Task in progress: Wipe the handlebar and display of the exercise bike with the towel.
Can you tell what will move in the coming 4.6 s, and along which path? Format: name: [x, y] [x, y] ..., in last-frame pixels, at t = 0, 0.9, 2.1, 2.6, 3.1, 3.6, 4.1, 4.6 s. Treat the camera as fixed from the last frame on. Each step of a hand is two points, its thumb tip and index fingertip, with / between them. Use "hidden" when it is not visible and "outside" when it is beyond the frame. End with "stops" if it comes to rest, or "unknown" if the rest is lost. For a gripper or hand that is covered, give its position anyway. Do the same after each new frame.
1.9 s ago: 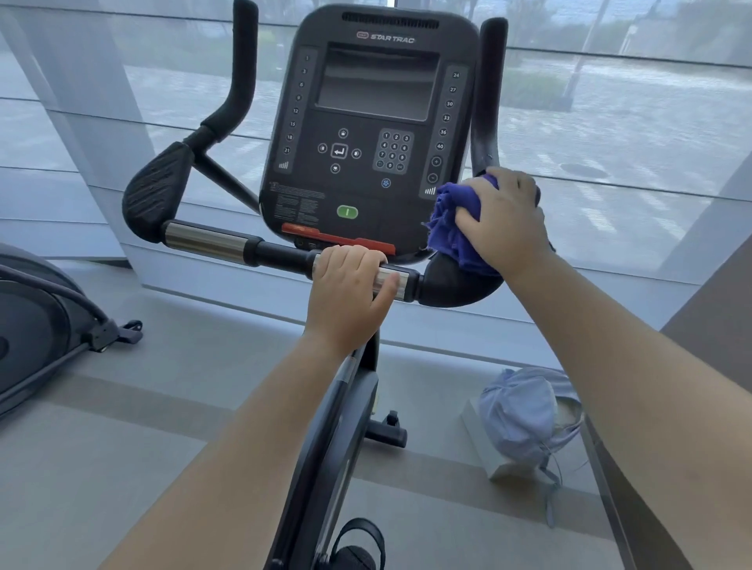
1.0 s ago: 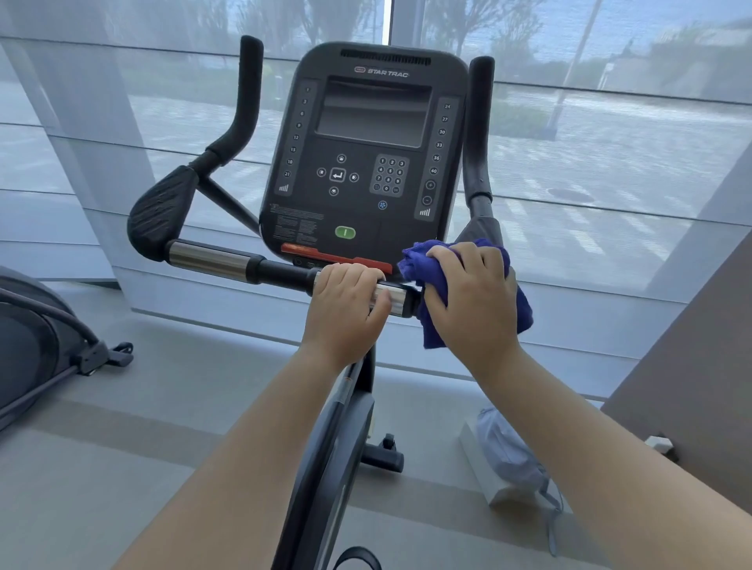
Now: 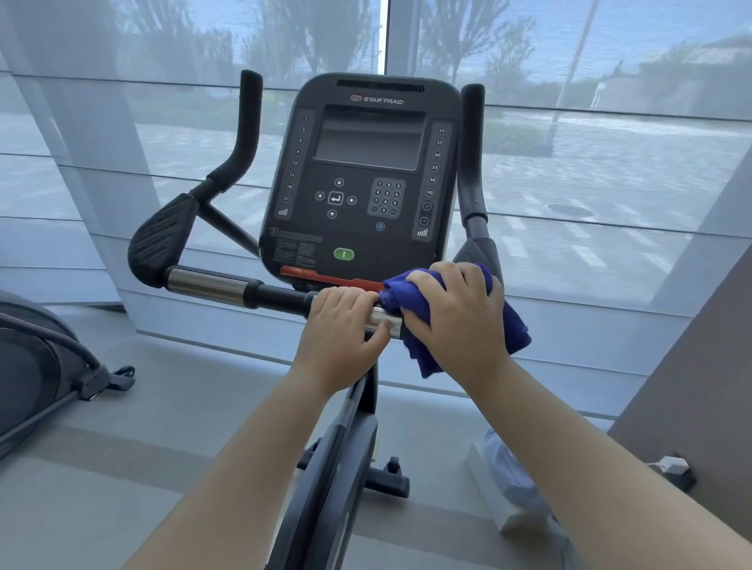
blue towel: [452, 315] [465, 276] [485, 254] [492, 241] [481, 209] [472, 213] [460, 205] [466, 204]
left hand: [383, 319]/[378, 308] [386, 317]/[377, 307] [456, 223]/[436, 207] [460, 223]/[457, 178] [456, 184]/[449, 162] [491, 232]/[446, 203] [507, 260]/[473, 263] [510, 256]/[474, 259]
right hand: [411, 300]/[420, 280] [445, 261]/[456, 249] [508, 213]/[497, 212] [519, 226]/[527, 188] [513, 190]/[514, 165] [474, 189]/[491, 181] [454, 203]/[489, 174] [456, 206]/[486, 177]

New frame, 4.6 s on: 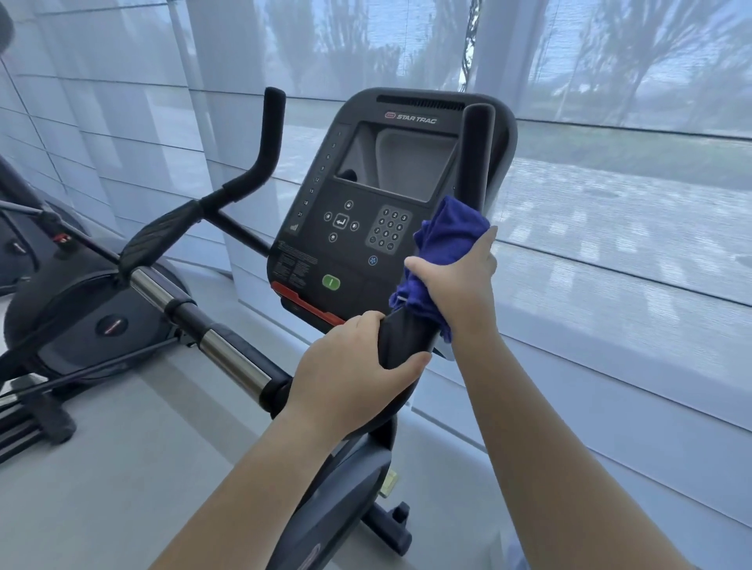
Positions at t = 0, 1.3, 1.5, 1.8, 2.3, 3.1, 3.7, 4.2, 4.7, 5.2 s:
blue towel: [439, 259] [444, 247] [445, 245] [448, 227] [457, 213] [457, 132] [466, 160] [470, 161] [483, 154] [484, 151]
right hand: [415, 259]/[482, 227] [437, 239]/[494, 201] [443, 226]/[498, 183] [441, 208]/[503, 156] [441, 218]/[479, 195] [446, 129]/[481, 86] [439, 164]/[450, 125] [424, 206]/[432, 125] [428, 171]/[450, 153] [426, 182]/[454, 160]

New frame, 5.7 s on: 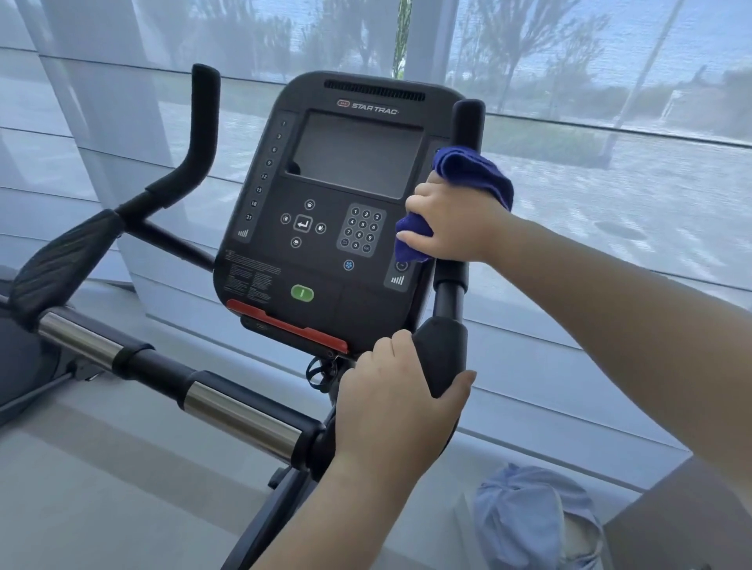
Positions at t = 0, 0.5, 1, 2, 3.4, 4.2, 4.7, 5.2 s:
blue towel: [458, 197] [454, 237] [462, 265] [474, 211] [468, 228] [449, 124] [470, 134] [465, 135]
left hand: [474, 373]/[419, 352] [470, 365]/[413, 349] [473, 367]/[415, 350] [479, 322]/[446, 305] [473, 329]/[452, 316] [494, 340]/[451, 295] [459, 346]/[436, 328] [457, 350]/[428, 345]
right hand: [399, 230]/[425, 224] [405, 246]/[427, 251] [431, 275]/[452, 222] [466, 189]/[491, 173] [458, 210]/[445, 211] [441, 125]/[477, 73] [426, 165]/[443, 134] [427, 179]/[445, 154]

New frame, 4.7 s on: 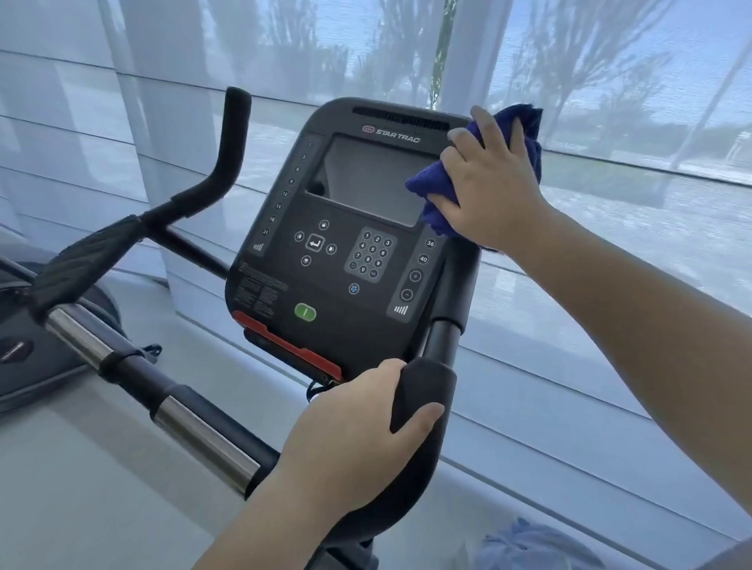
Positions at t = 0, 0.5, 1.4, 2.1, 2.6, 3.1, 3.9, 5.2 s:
blue towel: [482, 168] [477, 169] [465, 181] [461, 176] [464, 195] [456, 202] [440, 251] [451, 346]
left hand: [437, 396]/[420, 370] [435, 399]/[409, 389] [436, 401]/[411, 384] [437, 398]/[412, 365] [437, 400]/[411, 379] [435, 399]/[406, 382] [435, 397]/[404, 378] [454, 434]/[397, 390]
right hand: [433, 196]/[455, 166] [433, 211]/[456, 186] [428, 211]/[455, 190] [412, 217]/[424, 160] [415, 230]/[450, 197] [410, 242]/[446, 212] [401, 282]/[439, 259] [431, 336]/[464, 342]

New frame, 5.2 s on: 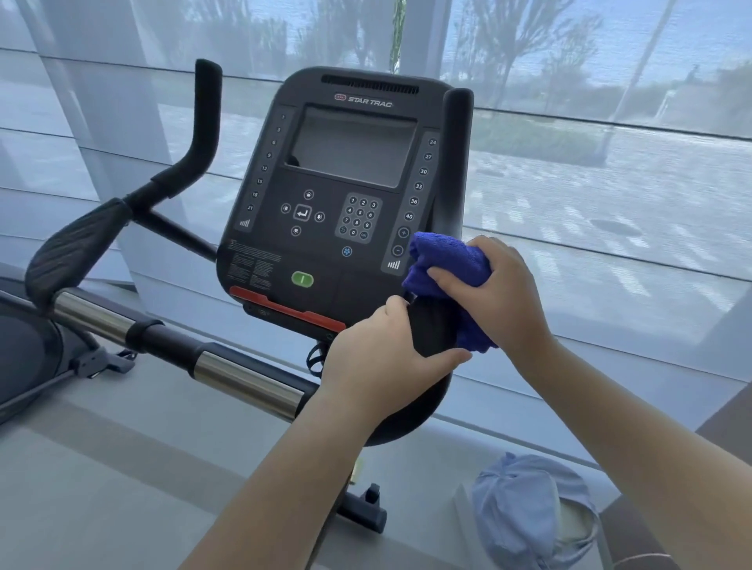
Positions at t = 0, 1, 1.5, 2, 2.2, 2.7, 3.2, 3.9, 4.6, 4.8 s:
blue towel: [452, 276] [452, 337] [448, 365] [423, 383] [426, 398] [441, 426] [393, 449] [311, 380] [254, 372] [230, 368]
left hand: [464, 344]/[410, 320] [448, 397]/[401, 338] [425, 409]/[406, 348] [380, 392]/[390, 349] [394, 373]/[404, 350] [408, 381]/[399, 337] [316, 359]/[337, 312] [220, 336]/[238, 282] [167, 368]/[192, 320] [155, 362]/[179, 312]
right hand: [435, 270]/[463, 272] [440, 345]/[460, 331] [431, 369]/[456, 357] [396, 394]/[442, 384] [406, 422]/[446, 378] [437, 454]/[455, 378] [397, 438]/[431, 374] [224, 421]/[278, 349] [221, 411]/[254, 358] [192, 388]/[228, 335]

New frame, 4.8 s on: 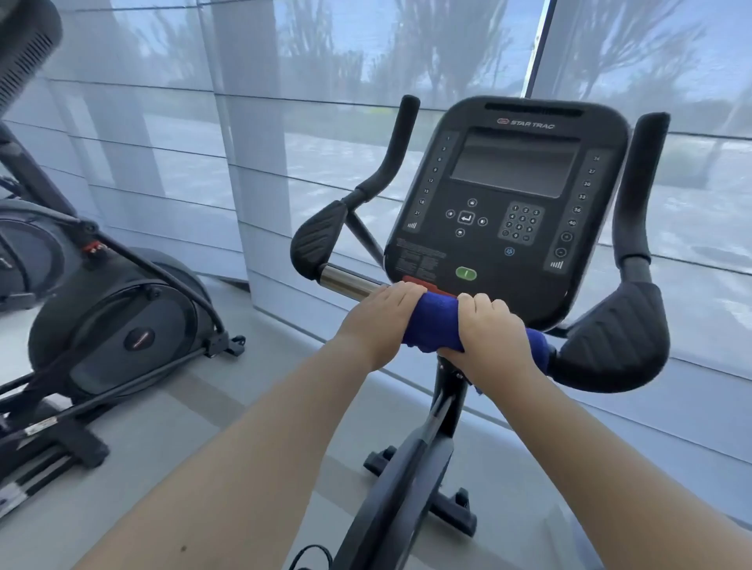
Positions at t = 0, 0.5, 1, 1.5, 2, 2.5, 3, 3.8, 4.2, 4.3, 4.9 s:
blue towel: [464, 329] [462, 328] [457, 325] [428, 316] [428, 318] [428, 317] [420, 309] [418, 307] [422, 317] [425, 321] [388, 308]
left hand: [407, 319]/[424, 284] [407, 313]/[424, 275] [394, 309]/[414, 275] [381, 297]/[402, 262] [382, 308]/[403, 270] [379, 304]/[401, 266] [376, 306]/[397, 265] [380, 310]/[403, 277] [407, 312]/[430, 290] [407, 309]/[426, 292] [370, 290]/[378, 285]
right hand: [433, 342]/[459, 304] [434, 342]/[463, 307] [430, 337]/[460, 310] [403, 324]/[436, 303] [411, 329]/[441, 303] [413, 326]/[442, 300] [417, 330]/[439, 303] [408, 318]/[436, 300] [418, 320]/[439, 287] [447, 313]/[457, 289] [415, 300]/[420, 286]

